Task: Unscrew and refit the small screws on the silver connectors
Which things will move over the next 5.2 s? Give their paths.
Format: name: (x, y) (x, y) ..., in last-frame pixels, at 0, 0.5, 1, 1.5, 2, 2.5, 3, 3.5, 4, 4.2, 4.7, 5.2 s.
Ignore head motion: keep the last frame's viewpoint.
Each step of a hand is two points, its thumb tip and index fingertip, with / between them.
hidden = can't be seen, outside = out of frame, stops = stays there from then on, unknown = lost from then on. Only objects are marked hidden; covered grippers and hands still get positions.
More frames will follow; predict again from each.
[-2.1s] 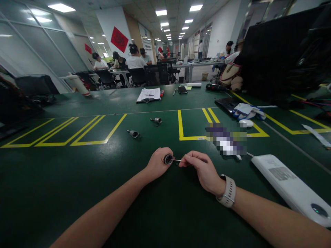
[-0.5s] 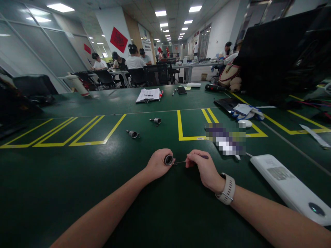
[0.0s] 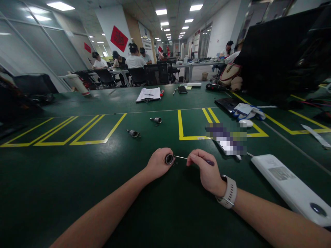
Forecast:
silver cylindrical connector: (169, 159) (169, 159) (167, 157) (170, 161) (169, 160) (169, 160) (170, 162) (169, 161) (169, 160) (166, 155) (163, 152) (167, 157)
purple-handled screwdriver: (194, 160) (190, 167) (186, 165) (190, 161) (189, 164) (187, 160) (189, 161) (190, 163) (188, 161) (192, 156) (191, 154) (187, 157)
left hand: (173, 159)/(171, 161) (175, 159)/(171, 160) (175, 157)/(170, 160) (171, 160)/(171, 163) (171, 159)/(170, 162) (170, 160)/(171, 162) (170, 160)/(171, 163) (171, 159)/(171, 161) (170, 159)/(171, 161) (168, 155)/(168, 157) (171, 153)/(167, 153) (179, 159)/(170, 159)
right hand: (190, 155)/(189, 163) (184, 161)/(183, 172) (181, 161)/(177, 169) (184, 156)/(182, 166) (183, 162)/(181, 170) (186, 154)/(185, 162) (185, 156)/(185, 166) (183, 158)/(182, 168) (185, 154)/(185, 163) (190, 150)/(190, 158) (187, 152)/(186, 155) (182, 158)/(179, 157)

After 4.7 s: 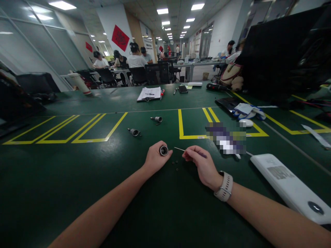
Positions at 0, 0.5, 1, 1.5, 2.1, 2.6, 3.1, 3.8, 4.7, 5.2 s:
silver cylindrical connector: (163, 150) (167, 155) (150, 142) (152, 146) (165, 159) (169, 166) (175, 174) (177, 181) (177, 182) (174, 171)
purple-handled screwdriver: (190, 152) (187, 155) (171, 167) (192, 209) (205, 178) (207, 196) (210, 201) (201, 213) (200, 220) (204, 180)
tiny metal screw: (177, 169) (177, 169) (177, 169) (177, 169) (177, 169) (188, 192) (182, 178) hidden hidden hidden
left hand: (171, 151)/(167, 151) (178, 157)/(170, 157) (157, 137)/(152, 139) (161, 148)/(158, 142) (167, 165)/(166, 152) (172, 170)/(171, 157) (177, 177)/(178, 164) (181, 182)/(183, 174) (181, 184)/(183, 174) (176, 179)/(175, 163)
right hand: (186, 150)/(185, 153) (182, 156)/(179, 156) (169, 174)/(164, 171) (192, 218)/(181, 216) (199, 181)/(200, 182) (199, 198)/(197, 200) (204, 202)/(197, 200) (198, 212)/(188, 207) (197, 214)/(186, 208) (197, 180)/(197, 182)

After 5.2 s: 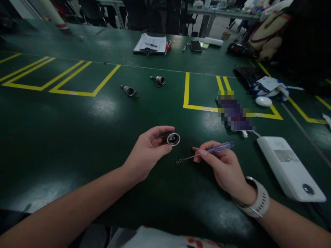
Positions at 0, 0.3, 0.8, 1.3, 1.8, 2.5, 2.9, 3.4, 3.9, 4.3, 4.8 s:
silver cylindrical connector: (173, 139) (175, 136) (175, 138) (181, 147) (177, 151) (174, 146) (173, 132) (173, 136) (180, 148) (182, 152) (178, 154)
purple-handled screwdriver: (207, 152) (206, 154) (203, 171) (208, 179) (203, 183) (215, 181) (204, 155) (197, 180) (207, 184) (205, 186) (203, 190)
tiny metal screw: (180, 161) (180, 161) (182, 153) (181, 147) hidden hidden hidden hidden hidden hidden hidden
tiny metal screw: (177, 162) (177, 162) (177, 162) (177, 162) (177, 162) (177, 162) (177, 162) (181, 156) (181, 149) hidden hidden
left hand: (175, 147)/(175, 130) (177, 143)/(175, 128) (177, 143)/(175, 129) (182, 153)/(185, 140) (180, 151)/(185, 145) (178, 147)/(182, 137) (175, 136)/(172, 126) (177, 139)/(174, 129) (182, 151)/(179, 141) (182, 155)/(181, 148) (177, 153)/(182, 151)
right hand: (199, 152)/(198, 153) (196, 154)/(195, 156) (196, 172)/(190, 170) (200, 173)/(193, 173) (195, 179)/(187, 176) (201, 176)/(196, 175) (194, 155)/(193, 157) (192, 180)/(185, 178) (199, 178)/(193, 177) (195, 178)/(189, 178) (195, 181)/(188, 182)

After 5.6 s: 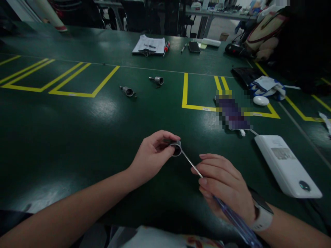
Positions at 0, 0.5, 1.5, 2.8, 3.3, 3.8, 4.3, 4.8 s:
silver cylindrical connector: (175, 148) (171, 140) (164, 122) (169, 130) stops
purple-handled screwdriver: (215, 197) (207, 154) (197, 134) (195, 138) stops
left hand: (176, 148)/(180, 141) (175, 148)/(178, 134) (176, 124)/(168, 124) (175, 127)/(171, 132) (177, 127)/(172, 131) stops
right hand: (200, 186)/(194, 189) (199, 153)/(194, 149) (201, 133)/(188, 131) (191, 134)/(185, 139) (195, 131)/(189, 135) (194, 131)/(190, 134) (192, 133)/(186, 139) (194, 132)/(189, 137)

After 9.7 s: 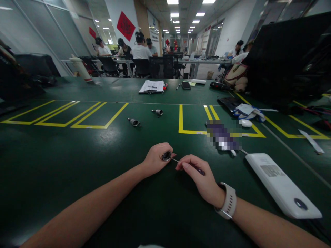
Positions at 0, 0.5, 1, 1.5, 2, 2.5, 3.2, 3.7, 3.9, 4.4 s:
right hand: (182, 163)/(179, 169) (183, 162)/(178, 169) (183, 163)/(178, 169) (187, 157)/(183, 163) (189, 155)/(184, 161) (187, 158)/(181, 165) (187, 157)/(183, 164) (188, 159)/(183, 166) (188, 158)/(184, 165) (188, 157)/(184, 164)

